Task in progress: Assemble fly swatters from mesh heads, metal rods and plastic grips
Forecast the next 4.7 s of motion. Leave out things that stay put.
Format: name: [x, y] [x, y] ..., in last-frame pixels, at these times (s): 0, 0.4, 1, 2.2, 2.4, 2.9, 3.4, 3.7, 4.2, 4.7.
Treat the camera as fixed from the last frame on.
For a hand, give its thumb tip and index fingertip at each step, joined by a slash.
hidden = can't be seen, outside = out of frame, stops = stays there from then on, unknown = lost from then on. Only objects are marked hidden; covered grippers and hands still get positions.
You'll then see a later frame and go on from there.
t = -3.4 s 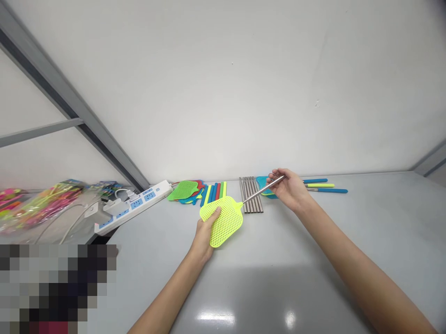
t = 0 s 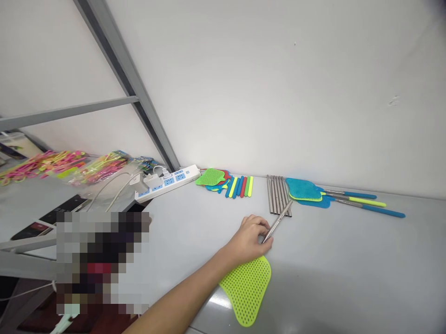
neon yellow mesh swatter head with metal rod: [247, 284] [221, 230] [206, 229] [207, 228] [207, 228] [211, 224] [224, 221] stops
neon yellow plastic grip: [250, 186] [250, 186] [250, 186] [251, 208] [254, 222] [310, 215] [327, 210] [326, 212] [324, 212] [314, 218]
left hand: [272, 241]/[270, 245] [262, 223]/[265, 226] [241, 202]/[244, 201] [244, 202]/[247, 202] [244, 202]/[246, 203] [254, 211]/[257, 208] [264, 222]/[269, 221] stops

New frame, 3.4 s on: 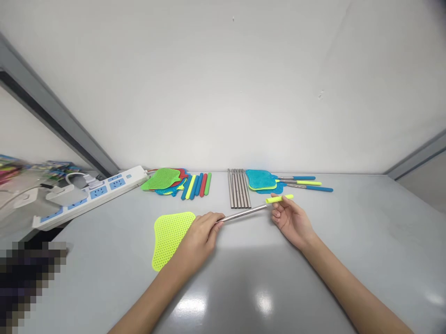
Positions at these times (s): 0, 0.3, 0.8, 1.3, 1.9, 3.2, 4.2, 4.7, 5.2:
neon yellow mesh swatter head with metal rod: [172, 235] [172, 236] [169, 237] [171, 236] [172, 235] [179, 238] [174, 263] [177, 271] [176, 273]
neon yellow plastic grip: [279, 199] [279, 201] [277, 202] [269, 209] [273, 225] [276, 239] [279, 244] [277, 249] [273, 252]
left hand: [221, 225]/[227, 221] [221, 224]/[228, 220] [221, 224]/[227, 221] [223, 226]/[228, 222] [227, 232]/[234, 229] [233, 241]/[241, 235] [238, 254]/[236, 264] [239, 262]/[237, 268] [235, 266]/[239, 269]
right hand: [284, 198]/[277, 195] [282, 199]/[273, 199] [280, 202]/[269, 200] [292, 197]/[273, 194] [294, 196]/[277, 196] [295, 196]/[278, 198] [297, 197]/[282, 201] [293, 200]/[277, 203] [291, 205]/[273, 208]

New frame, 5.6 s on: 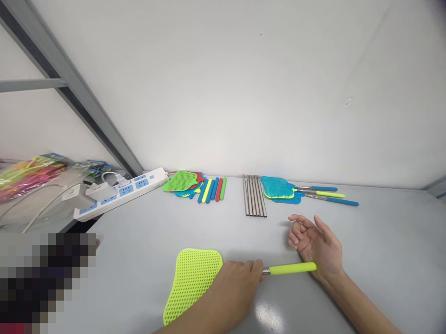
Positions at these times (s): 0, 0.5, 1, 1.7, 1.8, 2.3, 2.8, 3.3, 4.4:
neon yellow mesh swatter head with metal rod: [193, 277] [194, 283] [197, 274] [189, 262] [189, 263] [189, 261] [191, 256] [185, 270] [184, 253]
neon yellow plastic grip: [293, 268] [292, 273] [294, 267] [277, 236] [277, 237] [276, 237] [279, 252] [274, 255] [272, 244]
left hand: [250, 281]/[257, 284] [252, 289]/[261, 290] [262, 272]/[259, 283] [252, 247]/[251, 256] [252, 247]/[251, 256] [252, 247]/[251, 254] [250, 254]/[247, 265] [248, 262]/[249, 268] [246, 249]/[255, 247]
right hand: [315, 218]/[294, 218] [312, 219]/[299, 230] [314, 211]/[302, 219] [295, 220]/[286, 231] [294, 221]/[290, 236] [296, 223]/[304, 243] [299, 248]/[306, 272] [292, 249]/[304, 265] [292, 239]/[300, 256]

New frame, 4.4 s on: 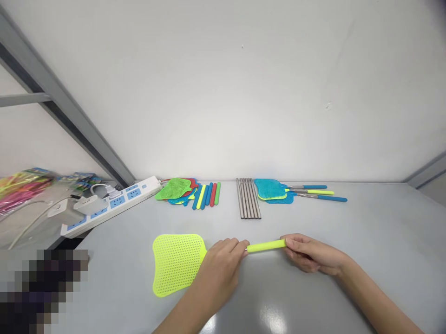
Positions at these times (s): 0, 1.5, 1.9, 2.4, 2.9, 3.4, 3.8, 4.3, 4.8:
neon yellow mesh swatter head with metal rod: [179, 263] [190, 253] [186, 250] [198, 235] [203, 236] [221, 197] [214, 203] [209, 209] [203, 217]
neon yellow plastic grip: [267, 246] [273, 247] [267, 244] [272, 231] [285, 226] [291, 216] [291, 220] [290, 221] [288, 225]
left hand: [240, 253]/[250, 250] [242, 254]/[257, 246] [247, 251]/[255, 241] [239, 244]/[247, 231] [243, 249]/[253, 242] [240, 237]/[247, 224] [219, 224]/[236, 223] [232, 229]/[247, 229] [223, 223]/[233, 214]
right hand: [285, 239]/[293, 255] [285, 231]/[290, 254] [280, 235]/[290, 256] [285, 224]/[293, 245] [299, 216]/[300, 239] [308, 213]/[305, 232] [307, 215]/[307, 236] [305, 218]/[305, 237] [303, 219]/[301, 240]

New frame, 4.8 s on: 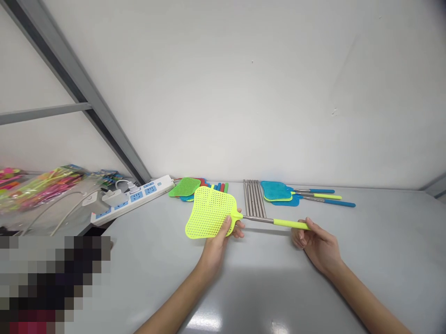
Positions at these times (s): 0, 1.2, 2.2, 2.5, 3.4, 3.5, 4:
neon yellow mesh swatter head with metal rod: [213, 212] [207, 217] [218, 210] [220, 210] [225, 216] [226, 217] [242, 216]
neon yellow plastic grip: [292, 225] [282, 231] [289, 224] [290, 225] [297, 222] [299, 223] [309, 215]
left hand: [231, 218]/[240, 211] [230, 219]/[242, 221] [220, 211]/[220, 200] [224, 211]/[225, 200] [231, 218]/[243, 220] [233, 219]/[245, 221] [238, 223]/[248, 223]
right hand: [308, 219]/[304, 239] [291, 224]/[293, 249] [301, 217]/[298, 239] [299, 218]/[298, 239] [303, 216]/[304, 235] [305, 214]/[306, 234] [319, 208]/[319, 227]

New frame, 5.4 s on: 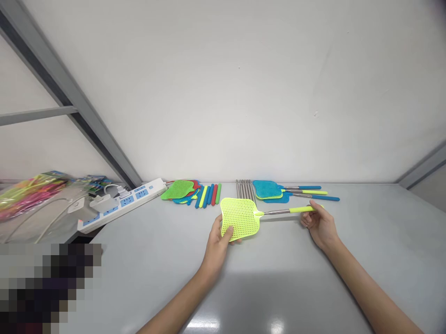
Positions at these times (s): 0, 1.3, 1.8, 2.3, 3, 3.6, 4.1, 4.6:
neon yellow mesh swatter head with metal rod: [240, 218] [249, 226] [244, 222] [241, 223] [237, 225] [240, 229] [256, 252] [246, 252]
neon yellow plastic grip: [302, 209] [310, 208] [304, 207] [302, 209] [299, 210] [300, 211] [306, 218] [299, 227]
left hand: [235, 224]/[232, 213] [232, 223]/[233, 229] [227, 220]/[232, 223] [223, 221]/[226, 231] [224, 219]/[230, 220] [235, 223]/[234, 213] [250, 242]/[258, 237] [245, 239]/[248, 233]
right hand: [311, 202]/[312, 214] [317, 200]/[319, 212] [313, 200]/[313, 212] [310, 202]/[310, 212] [307, 203]/[306, 216] [306, 203]/[303, 215] [314, 202]/[317, 210] [311, 207]/[319, 225]

